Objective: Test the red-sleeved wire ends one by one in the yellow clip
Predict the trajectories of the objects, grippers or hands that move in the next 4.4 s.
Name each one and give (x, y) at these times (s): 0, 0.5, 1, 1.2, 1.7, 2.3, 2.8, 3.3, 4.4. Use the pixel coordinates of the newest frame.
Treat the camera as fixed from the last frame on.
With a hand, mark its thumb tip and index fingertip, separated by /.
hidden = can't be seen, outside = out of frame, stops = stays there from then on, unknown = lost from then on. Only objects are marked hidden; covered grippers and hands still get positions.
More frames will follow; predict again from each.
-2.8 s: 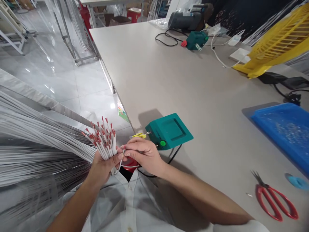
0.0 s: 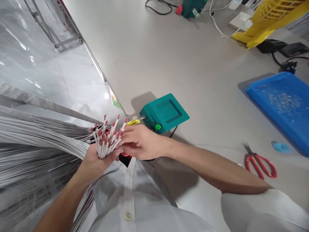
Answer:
bundle of white wires with red-sleeved ends: (106, 141) (95, 133) (102, 138) (98, 138) (101, 139) (101, 137) (102, 144) (87, 140) (88, 138)
left hand: (119, 150)/(117, 155) (113, 141)/(113, 143) (119, 146)/(118, 146) (116, 143)/(116, 144) (116, 141)/(116, 141) (116, 139)/(115, 140) (118, 148)/(115, 147) (111, 149)/(109, 148) (111, 144)/(111, 145)
right hand: (121, 147)/(119, 152) (128, 144)/(123, 148) (118, 148)/(116, 146) (122, 137)/(116, 137) (121, 140)/(118, 138) (126, 141)/(124, 141) (117, 147)/(116, 150) (111, 144)/(109, 146) (114, 137)/(113, 144)

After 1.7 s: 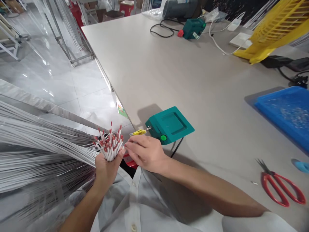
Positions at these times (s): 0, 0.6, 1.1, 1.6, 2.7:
bundle of white wires with red-sleeved ends: (110, 146) (109, 145) (111, 152) (98, 147) (99, 145)
left hand: (123, 149)/(124, 149) (123, 148)/(123, 148) (126, 157)/(123, 155) (119, 156)/(117, 156) (120, 152)/(119, 153)
right hand: (128, 148)/(126, 146) (133, 150)/(131, 149) (126, 156)/(125, 158) (120, 152)/(118, 154) (123, 146)/(122, 151)

